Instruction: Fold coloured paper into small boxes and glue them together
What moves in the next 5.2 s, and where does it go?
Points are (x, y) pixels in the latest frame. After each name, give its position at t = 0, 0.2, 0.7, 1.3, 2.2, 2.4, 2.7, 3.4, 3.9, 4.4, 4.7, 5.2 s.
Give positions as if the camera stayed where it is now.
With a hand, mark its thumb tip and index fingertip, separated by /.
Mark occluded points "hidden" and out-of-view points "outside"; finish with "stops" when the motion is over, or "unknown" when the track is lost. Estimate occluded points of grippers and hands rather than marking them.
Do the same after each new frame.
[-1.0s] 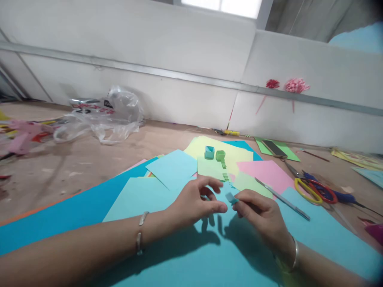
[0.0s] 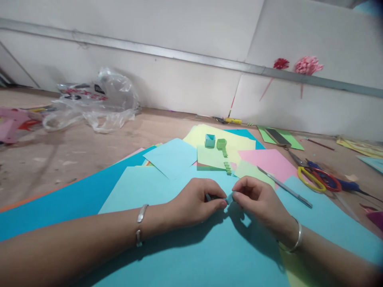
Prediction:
small light-blue folded paper strip: (229, 199) (229, 200) (231, 199) (229, 201) (232, 207) (232, 205) (229, 201) (228, 214) (227, 219) (220, 198) (220, 196) (224, 189)
left hand: (226, 203)/(226, 206) (228, 203)/(228, 208) (230, 202)/(229, 208) (225, 201)/(228, 209) (223, 204)/(228, 216) (222, 203)/(228, 213) (223, 199)/(227, 208) (224, 214)/(222, 228) (222, 216)/(222, 228) (224, 199)/(219, 196) (226, 200)/(222, 188) (234, 203)/(224, 199)
right hand: (231, 194)/(232, 192) (230, 197)/(229, 196) (236, 198)/(236, 202) (234, 203)/(230, 209) (239, 204)/(237, 214) (238, 204)/(235, 212) (236, 205)/(229, 206) (228, 222)/(230, 217) (228, 225)/(239, 231) (225, 203)/(228, 210) (224, 207)/(224, 209) (224, 197)/(233, 196)

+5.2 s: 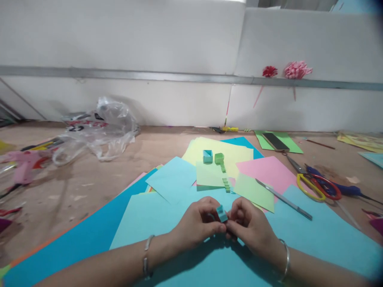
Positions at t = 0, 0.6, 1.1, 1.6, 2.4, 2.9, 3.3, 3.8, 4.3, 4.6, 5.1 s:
red and yellow scissors: (308, 179) (308, 179) (308, 179) (304, 176) (275, 166) stops
blue hot glue gun: (336, 186) (336, 186) (336, 186) (336, 186) (323, 180) (312, 194) (300, 210) (276, 241) (266, 238) (269, 244) (268, 244)
left hand: (231, 231)/(222, 223) (221, 225)/(221, 224) (223, 217)/(217, 211) (218, 211)/(213, 214) (220, 215)/(212, 211) (220, 216)/(210, 209) (210, 223)/(213, 223) (207, 219)/(214, 223) (209, 218)/(216, 228) stops
right hand: (223, 222)/(231, 219) (234, 213)/(223, 203) (230, 211)/(223, 204) (312, 179)/(313, 182) (328, 176)/(325, 171) unknown

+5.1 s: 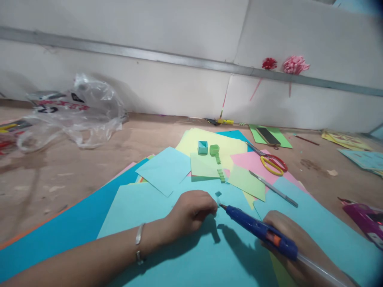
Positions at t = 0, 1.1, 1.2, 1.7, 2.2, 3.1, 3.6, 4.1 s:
small light-blue folded paper strip: (218, 205) (224, 209) (224, 210) (227, 222) (228, 222) (230, 226) (224, 231) (228, 235)
blue hot glue gun: (262, 230) hidden hidden (252, 231) hidden hidden hidden (238, 232)
left hand: (205, 209)/(212, 219) (210, 209)/(213, 217) (210, 210)/(213, 214) (216, 227)/(214, 229) (218, 232)/(218, 236) (227, 240)/(217, 244) (225, 240)/(225, 236) (227, 237)/(225, 239)
right hand: (262, 231)/(267, 245) (276, 220)/(276, 226) (265, 223)/(267, 223) (224, 229)/(230, 203) (225, 225)/(230, 198) (229, 231)/(234, 206) (231, 230)/(233, 208) (231, 240)/(234, 213)

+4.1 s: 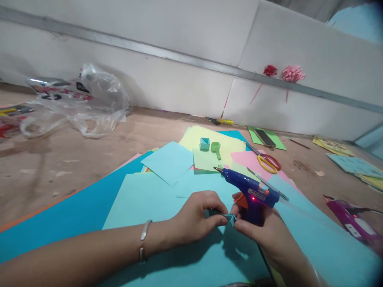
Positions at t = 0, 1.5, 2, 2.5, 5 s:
small light-blue folded paper strip: (229, 218) (216, 194) (218, 195) (217, 196) (219, 193)
blue hot glue gun: (251, 191) hidden hidden (277, 222) hidden
left hand: (228, 220)/(226, 221) (219, 203)/(217, 194) (219, 204)/(217, 196) (221, 205)/(218, 195) (219, 207)/(223, 193)

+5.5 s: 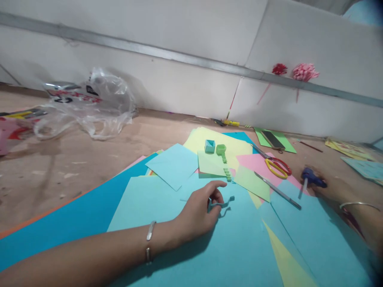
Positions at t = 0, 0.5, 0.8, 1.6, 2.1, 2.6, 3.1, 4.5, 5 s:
small light-blue folded paper strip: (223, 203) (223, 201) (224, 200) (225, 201) (226, 199) (221, 197) (219, 194) (218, 199) (223, 196)
blue hot glue gun: (313, 178) (316, 181) (318, 184) (318, 184) (318, 184) (318, 184) (318, 184) (314, 182) (327, 174)
left hand: (216, 209)/(226, 188) (219, 204)/(224, 192) (219, 201)/(223, 189) (231, 198)/(223, 199) (223, 202)/(228, 195) (217, 198)/(215, 196) (219, 199)/(217, 195) (223, 205)/(222, 196) (223, 204)/(221, 186)
right hand: (312, 175)/(309, 177) (291, 183)/(286, 178) (257, 198)/(252, 199) (230, 198)/(227, 200) (233, 199)/(231, 201) (228, 197)/(224, 196) (225, 196)/(222, 195) (322, 185)/(314, 175) (323, 176)/(329, 179)

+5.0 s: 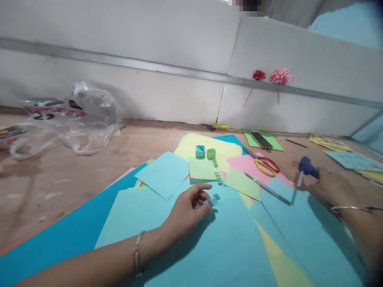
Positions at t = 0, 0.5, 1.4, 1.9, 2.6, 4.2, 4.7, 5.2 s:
blue hot glue gun: (308, 168) (296, 180) (255, 219) (252, 218) (252, 221) (255, 224) (273, 204) (290, 184)
left hand: (213, 208)/(211, 190) (213, 205)/(209, 198) (211, 203)/(209, 202) (208, 203)/(209, 203) (208, 205)/(210, 206) (209, 206)/(211, 208) (210, 204)/(210, 204) (209, 201)/(209, 201)

